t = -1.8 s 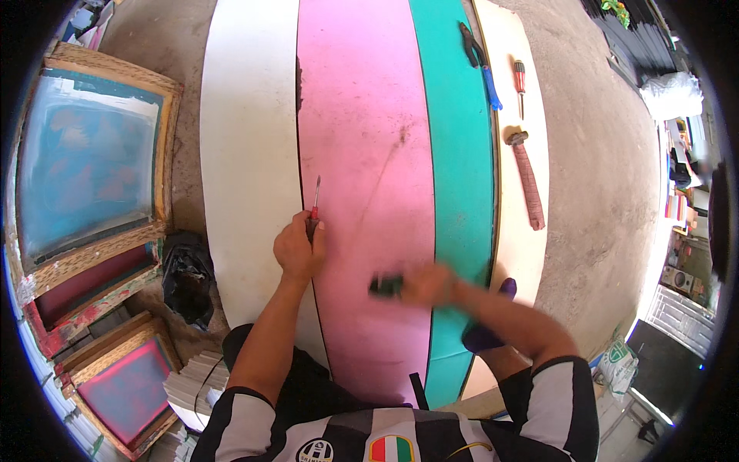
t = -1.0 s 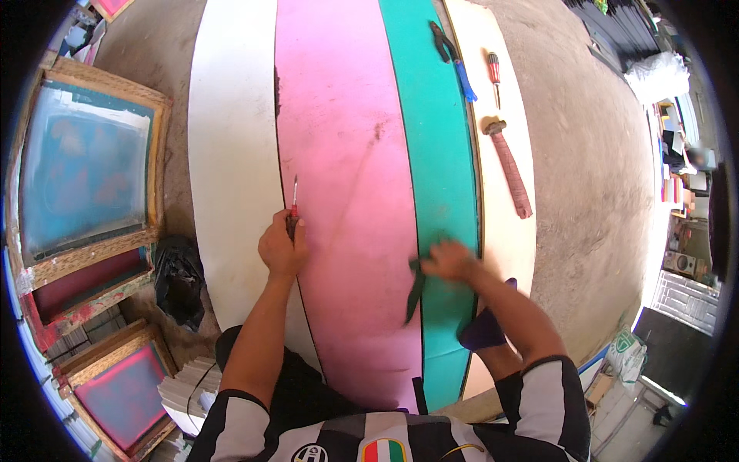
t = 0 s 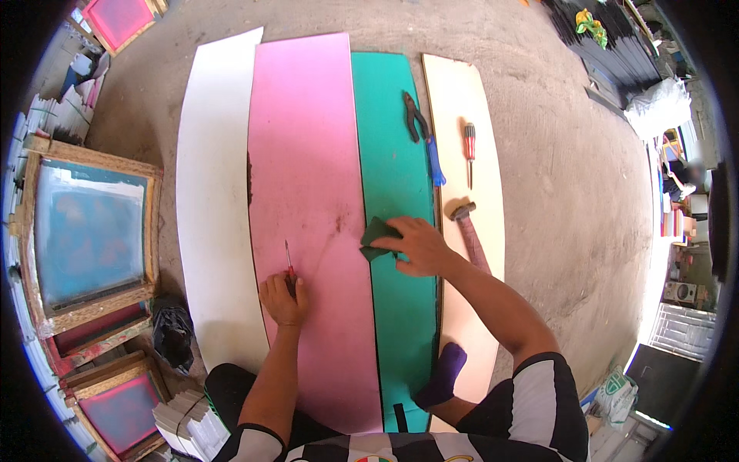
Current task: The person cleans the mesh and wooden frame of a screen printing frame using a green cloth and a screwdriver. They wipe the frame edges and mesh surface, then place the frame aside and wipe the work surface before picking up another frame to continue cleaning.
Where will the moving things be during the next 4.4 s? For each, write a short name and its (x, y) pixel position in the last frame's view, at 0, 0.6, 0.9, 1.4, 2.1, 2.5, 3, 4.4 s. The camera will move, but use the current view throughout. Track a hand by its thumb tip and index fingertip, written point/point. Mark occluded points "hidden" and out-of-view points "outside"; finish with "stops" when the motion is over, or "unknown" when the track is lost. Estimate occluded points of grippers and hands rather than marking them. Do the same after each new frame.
dark green cloth: (378, 238) (413, 173) (411, 209) (361, 272) (361, 272) (361, 272) (350, 290) (370, 214)
blue utility knife: (434, 162) (434, 162) (434, 162) (446, 175) (483, 177) stops
black pliers: (413, 115) (413, 115) (413, 115) (413, 115) (417, 112) (467, 134) (462, 130) (462, 130)
right hand: (399, 240)/(394, 225) (445, 184)/(450, 180) (440, 249)/(438, 239) (448, 191)/(456, 195) (403, 133)/(428, 131) (428, 189)/(445, 158) (369, 291)/(354, 276) (392, 211)/(385, 207)

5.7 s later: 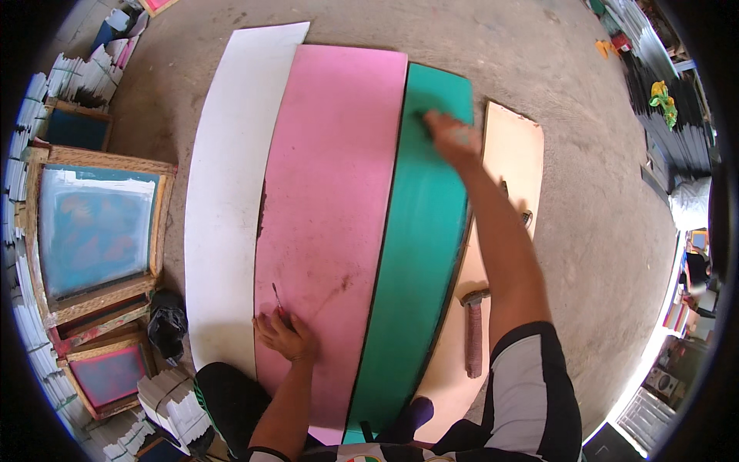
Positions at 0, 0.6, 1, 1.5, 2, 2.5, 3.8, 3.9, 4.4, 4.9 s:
dark green cloth: (424, 124) (411, 193) (408, 226) (458, 84) (445, 101) (370, 142) (254, 282) (260, 319) (229, 324) (240, 248)
small red and black screwdriver: (282, 311) (283, 315) (281, 311) (282, 311) (286, 313) (292, 312) (230, 311) (239, 311) (217, 331) (199, 245)
left hand: (294, 316)/(274, 311) (294, 320)/(275, 316) (294, 318)/(275, 313) (295, 317)/(275, 312) (296, 321)/(279, 316) (300, 318)/(286, 313) (234, 312)/(229, 306) (242, 313)/(236, 307) (221, 330)/(224, 322) (200, 248)/(206, 242)
right hand: (428, 129)/(432, 121) (419, 196)/(422, 171) (416, 231)/(419, 214) (464, 93)/(459, 85) (451, 101)/(453, 97) (375, 142)/(368, 130) (261, 279)/(252, 275) (268, 300)/(257, 299) (228, 305)/(223, 306) (254, 233)/(246, 229)

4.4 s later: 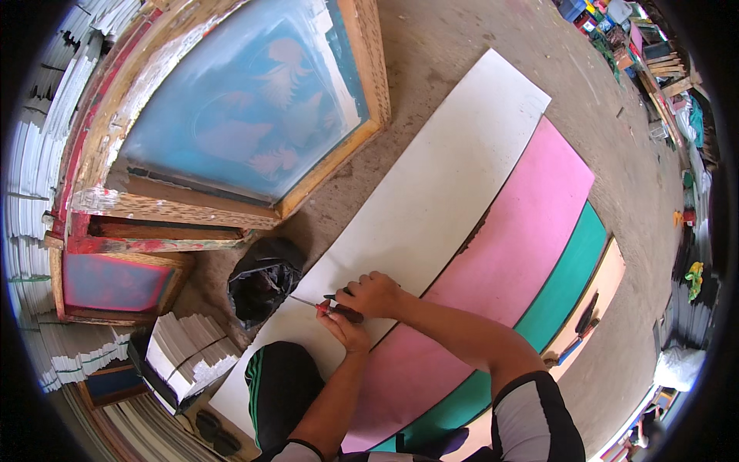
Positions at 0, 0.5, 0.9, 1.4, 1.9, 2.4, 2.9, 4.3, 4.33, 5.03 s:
dark green cloth: (345, 307) (405, 242) (459, 170) (436, 138) (474, 115) (524, 109) (571, 137) (536, 297) (531, 294) (583, 185)
small red and black screwdriver: (321, 307) (370, 214) (408, 194) (408, 202) (408, 207) (404, 201) (404, 188) (393, 183) (395, 182) (391, 177)
left hand: (334, 310)/(330, 300) (376, 219)/(377, 215) (414, 202)/(405, 198) (418, 206)/(402, 206) (417, 210)/(404, 210) (416, 205)/(398, 203) (416, 197)/(400, 193) (404, 190)/(387, 188) (403, 190)/(386, 188) (403, 186)/(386, 182)
right hand: (355, 288)/(345, 285) (429, 237)/(419, 227) (467, 178)/(458, 167) (451, 140)/(442, 138) (487, 118)/(482, 118) (534, 115)/(531, 116) (577, 135)/(578, 134) (533, 309)/(534, 300) (539, 287)/(541, 275) (582, 195)/(583, 194)

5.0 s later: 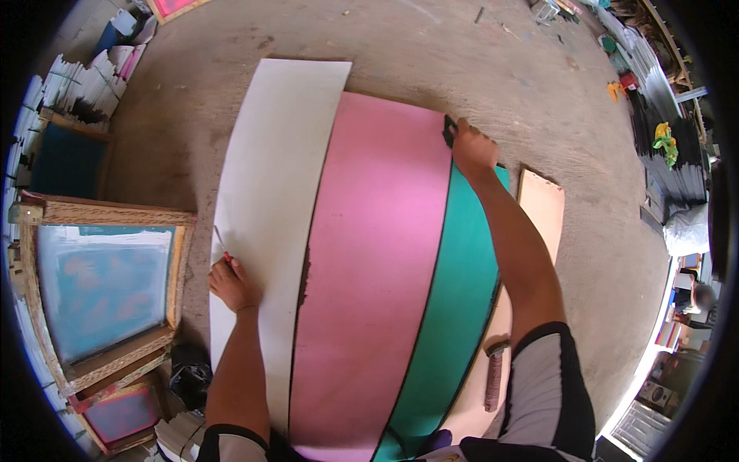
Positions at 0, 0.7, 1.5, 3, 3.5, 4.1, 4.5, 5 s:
dark green cloth: (449, 131) (341, 190) (481, 135) (438, 375) (402, 426) (346, 435) (353, 414) (378, 382)
small red and black screwdriver: (226, 255) (234, 258) (234, 251) (295, 373) (300, 397) (309, 424) (316, 411) (323, 393)
left hand: (237, 259)/(229, 259) (243, 262)/(237, 263) (243, 257)/(234, 258) (299, 380)/(300, 371) (305, 406)/(304, 395) (312, 431)/(307, 420) (319, 420)/(311, 408) (325, 402)/(317, 392)
right hand: (452, 144)/(454, 141) (361, 162)/(357, 159) (504, 138)/(500, 122) (447, 376)/(449, 368) (404, 418)/(414, 414) (339, 431)/(350, 424) (354, 404)/(353, 396) (387, 335)/(390, 328)

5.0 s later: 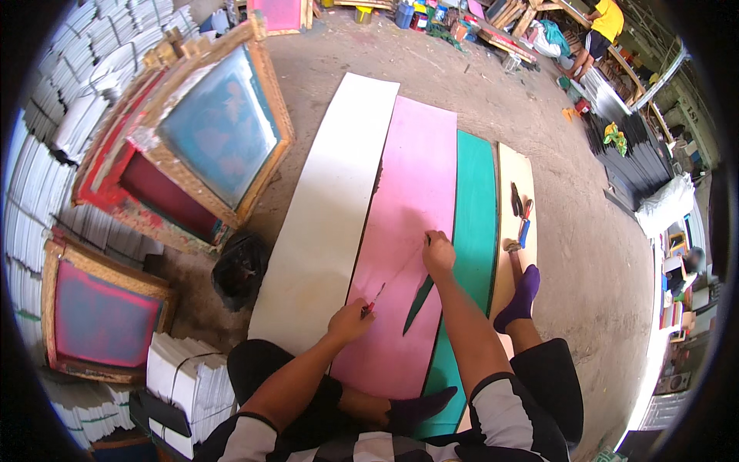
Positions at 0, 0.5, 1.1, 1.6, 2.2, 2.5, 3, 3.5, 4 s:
dark green cloth: (419, 298) (426, 276) (425, 278) (312, 289) (281, 278) (215, 192) (214, 210) (272, 215) hidden
small red and black screwdriver: (371, 305) (354, 290) (329, 269) (213, 292) (220, 270) (226, 239) (221, 246) (245, 255) (280, 252)
wooden printing frame with blue mesh: (219, 131) (219, 131) (219, 131) (219, 131) (219, 131) (224, 119) (235, 110) (303, 126) (395, 197)
left hand: (373, 314)/(363, 309) (361, 297)/(355, 297) (333, 271)/(334, 275) (217, 289)/(223, 285) (222, 269)/(226, 264) (228, 242)/(229, 234) (229, 241)/(224, 233) (252, 253)/(252, 245) (282, 252)/(293, 228)
right hand: (427, 238)/(429, 234) (427, 218)/(427, 216) (407, 220)/(410, 217) (250, 263)/(254, 259) (255, 240)/(259, 228) (200, 189)/(214, 165) (205, 171)/(214, 152) (273, 157)/(286, 133) (406, 299)/(406, 270)

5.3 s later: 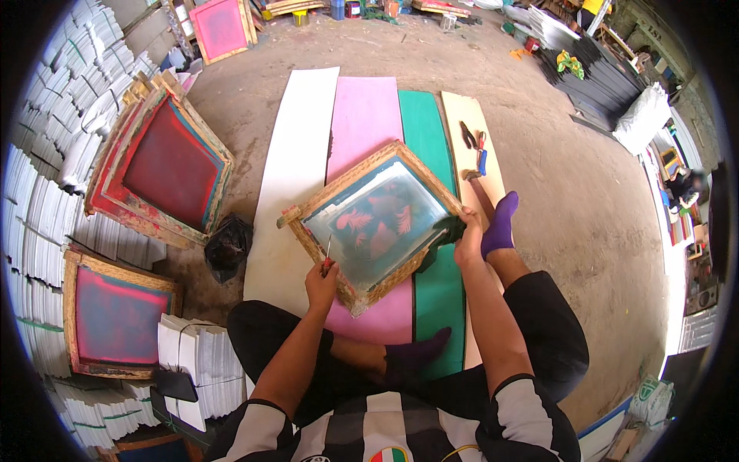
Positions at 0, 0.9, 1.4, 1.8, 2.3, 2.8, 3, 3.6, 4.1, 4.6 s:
dark green cloth: (443, 234) (407, 201) (407, 201) (408, 196) (396, 206) stops
small red and black screwdriver: (327, 262) (289, 221) (310, 269) (324, 252) (332, 255) (332, 251) (336, 239) (372, 248) (437, 246) (385, 239)
wooden printing frame with blue mesh: (375, 225) (378, 227) (387, 229) (385, 228) (393, 229) (400, 233) (400, 233) (400, 233) (398, 234) (398, 225)
left hand: (337, 264)/(335, 264) (297, 231)/(288, 218) (314, 278)/(305, 278) (326, 263)/(315, 263) (331, 264)/(321, 265) (336, 253)/(328, 259) (335, 238)/(344, 245) (369, 229)/(371, 239) (340, 251)/(326, 243) (341, 242)/(332, 232)
right hand: (463, 215)/(464, 208) (419, 253)/(445, 245) (441, 232)/(458, 208) (407, 227)/(418, 192) (432, 247)/(454, 229) (443, 263)/(455, 247) (387, 258)/(398, 247) (376, 251)/(379, 252) (429, 246)/(431, 245) (381, 243)/(386, 235)

